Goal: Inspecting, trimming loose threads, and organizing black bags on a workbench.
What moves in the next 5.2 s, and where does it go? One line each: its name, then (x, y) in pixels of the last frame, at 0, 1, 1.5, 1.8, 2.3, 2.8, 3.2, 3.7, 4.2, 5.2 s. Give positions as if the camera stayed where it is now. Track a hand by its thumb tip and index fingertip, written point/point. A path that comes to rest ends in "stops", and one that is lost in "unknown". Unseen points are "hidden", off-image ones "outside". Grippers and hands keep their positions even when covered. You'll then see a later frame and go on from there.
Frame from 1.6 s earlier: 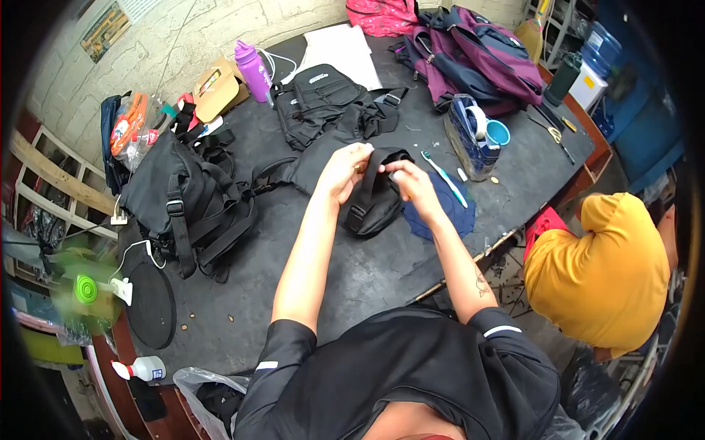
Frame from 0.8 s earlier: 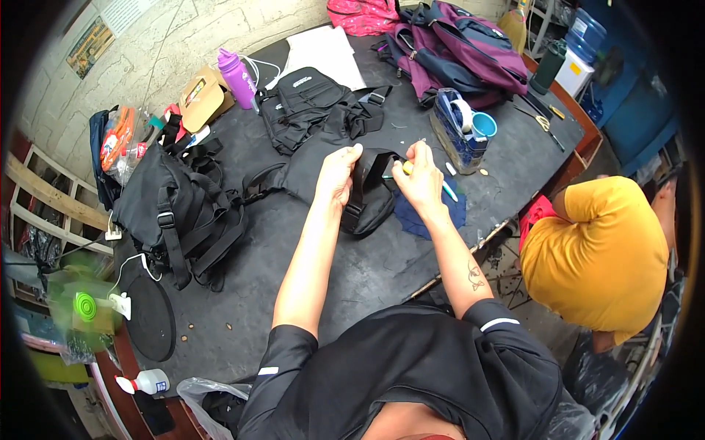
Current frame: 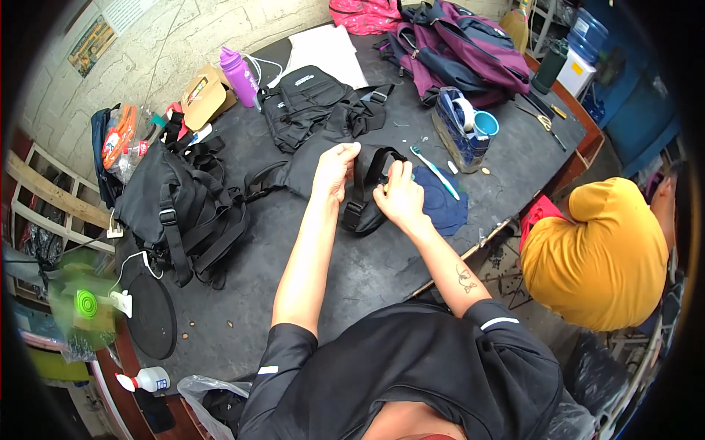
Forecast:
black sling bag: (322, 172) (324, 172) (340, 177) (338, 176) (336, 176) (337, 177) (336, 172) (336, 186) (338, 184) (340, 182)
yellow lighter: hidden hidden (427, 171) (421, 192) (393, 201) (411, 192) (425, 186) (402, 140) (448, 148) (407, 173)
left hand: (357, 142)/(358, 151) (358, 155)/(360, 162) (399, 256)/(394, 222) (402, 261)/(393, 223) (401, 262)/(390, 222) (386, 238)/(386, 219) (384, 204)/(378, 188) (331, 135)/(346, 147) (336, 136)/(352, 150) (359, 143)/(354, 143)
right hand: (380, 185)/(394, 172) (395, 169)/(407, 171) (418, 173)/(426, 171) (411, 193)/(421, 183) (382, 206)/(389, 187) (423, 163)/(435, 159) (408, 196)/(406, 177) (383, 143)/(376, 139) (438, 129)/(432, 135) (390, 187)/(389, 161)

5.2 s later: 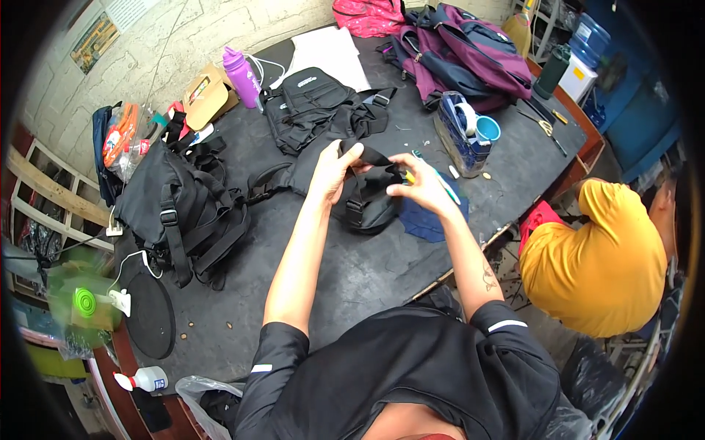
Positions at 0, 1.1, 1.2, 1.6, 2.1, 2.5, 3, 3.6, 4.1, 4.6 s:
yellow lighter: (409, 177) (482, 173) (504, 194) (497, 218) (423, 206) (416, 214) (439, 200) (413, 190) (416, 192) (394, 208)
left hand: (362, 146)/(356, 146) (333, 209)/(335, 192) (330, 211)/(331, 196) (328, 218)/(330, 207) (334, 223)/(333, 212) (333, 223)/(332, 213) (327, 197)/(323, 193) (381, 175)/(374, 173) (377, 173)/(371, 171) (380, 167)/(375, 169)
right hand: (392, 191)/(391, 164) (462, 173)/(469, 180) (485, 193)/(492, 198) (480, 217)/(488, 214) (416, 203)/(427, 195) (407, 211)/(419, 202) (426, 198)/(439, 198) (405, 191)/(420, 180) (406, 193)/(417, 190) (382, 206)/(394, 191)

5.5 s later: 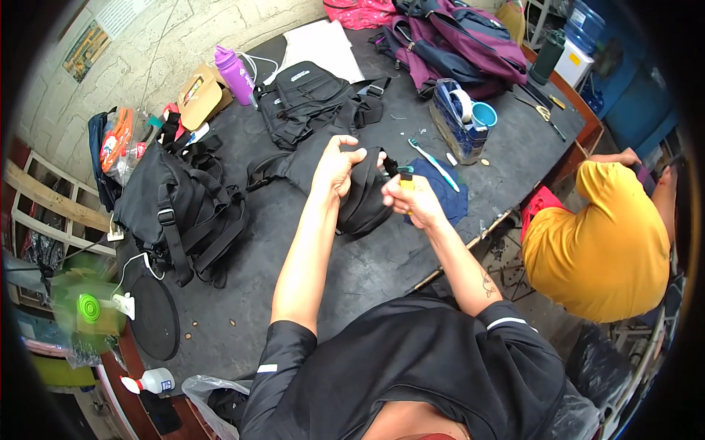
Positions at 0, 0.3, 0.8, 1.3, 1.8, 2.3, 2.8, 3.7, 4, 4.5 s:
black sling bag: (342, 179) (338, 182) (337, 183) (338, 178) (338, 178) (338, 178) (334, 175) (324, 175) stops
yellow lighter: (405, 183) (434, 179) (419, 189) (412, 247) (406, 244) (406, 245) (407, 201) (384, 176) (405, 172) (390, 189)
left hand: (363, 151)/(354, 139) (364, 147)/(357, 137) (315, 244)/(317, 222) (395, 237)/(398, 231) (389, 235)/(392, 235) (391, 236)/(393, 237) (378, 214)/(367, 192) (362, 163)/(359, 173) (385, 179)/(370, 176) (359, 165)/(368, 175)
right hand: (390, 187)/(391, 193) (423, 167)/(421, 176) (405, 190)/(411, 190) (406, 223)/(405, 223) (400, 223)/(397, 222) (400, 225)/(399, 224) (404, 201)/(405, 194) (377, 177)/(381, 179) (389, 167)/(391, 173) (376, 181)/(383, 177)

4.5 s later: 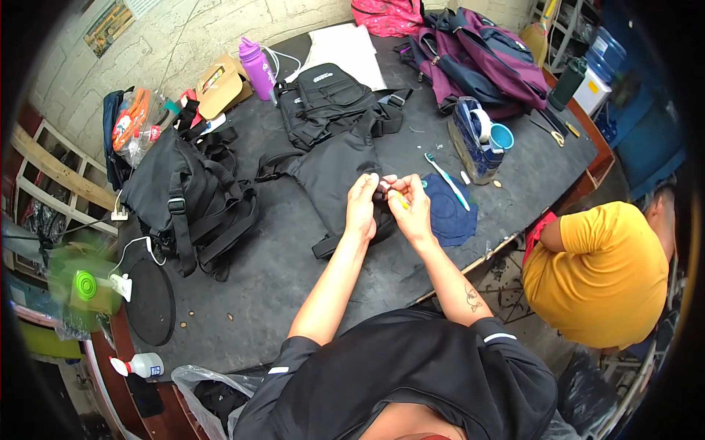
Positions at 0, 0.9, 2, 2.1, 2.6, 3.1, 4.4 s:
black sling bag: (336, 178) (341, 193) (151, 178) (157, 185) stops
black sling bag: (333, 101) (333, 101) (333, 101) (333, 101) (333, 101) (341, 113) (341, 183)
yellow lighter: (403, 201) (400, 216) (406, 209) (409, 205) (417, 193) (412, 195) (443, 202)
left hand: (375, 174)/(382, 186) (331, 195)/(290, 175) (134, 188)/(109, 177) (142, 199)/(123, 186) (306, 101)/(305, 97) (314, 89)/(306, 93) (343, 234)/(330, 192)
right hand: (390, 192)/(397, 188) (390, 212)/(391, 213) (404, 205)/(404, 211) (404, 207)/(406, 209) (411, 197)/(418, 185) (403, 202)/(409, 190) (383, 184)/(394, 183)

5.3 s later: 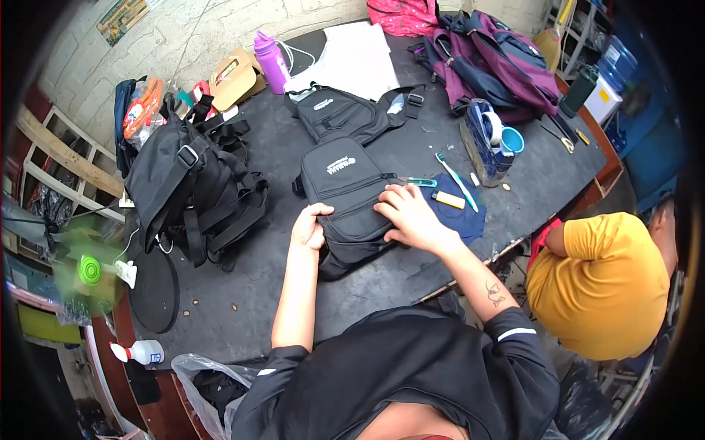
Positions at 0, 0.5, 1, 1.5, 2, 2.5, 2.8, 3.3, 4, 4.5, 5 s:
black sling bag: (350, 200) (354, 189) (342, 175) (357, 147) (333, 167) (338, 173) (346, 185) (349, 181) (348, 176) (357, 179) (355, 177)
teal thread snips: (419, 181) (419, 181) (419, 181) (419, 181) (419, 181) (411, 181) (413, 162) (391, 177) (391, 178) (410, 180) (397, 192)
left hand: (329, 207)/(333, 193) (365, 236)/(373, 225) (321, 178)/(329, 163) (322, 182)/(326, 166) (297, 172)/(323, 167) (367, 209)/(347, 171) (347, 187)/(335, 164) (359, 178)/(346, 160) (369, 188)/(348, 154) (374, 192)/(353, 160) (376, 188)/(358, 164)
right hand: (389, 230)/(379, 209) (374, 149)/(369, 138) (361, 226)/(353, 215) (413, 159)/(398, 155) (372, 201)/(371, 211) (417, 184)/(418, 176) (415, 163)/(411, 155) (380, 176)/(385, 171) (377, 181)/(390, 177) (435, 154)/(424, 161) (380, 182)/(384, 182)

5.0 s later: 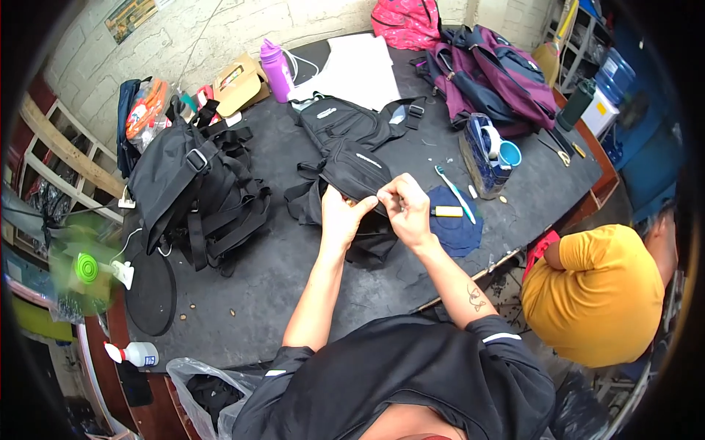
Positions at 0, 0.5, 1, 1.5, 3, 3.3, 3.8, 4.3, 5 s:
black sling bag: (357, 187) (361, 190) (356, 189) (361, 201) stops
teal thread snips: (398, 202) (401, 197) (402, 198) hidden (394, 195) (395, 194) (396, 192) (432, 198) (394, 202)
left hand: (378, 198)/(361, 175) (385, 204)/(366, 172) (379, 202)/(361, 173) (375, 203)/(357, 172) (376, 205)/(357, 173) (376, 205)/(358, 172) (379, 206)/(361, 171) (351, 194)/(333, 172) (365, 194)/(339, 174)
right hand: (382, 192)/(385, 193) (385, 193)/(389, 189) (385, 201)/(388, 197) (392, 190)/(391, 176) (388, 198)/(395, 192) unknown

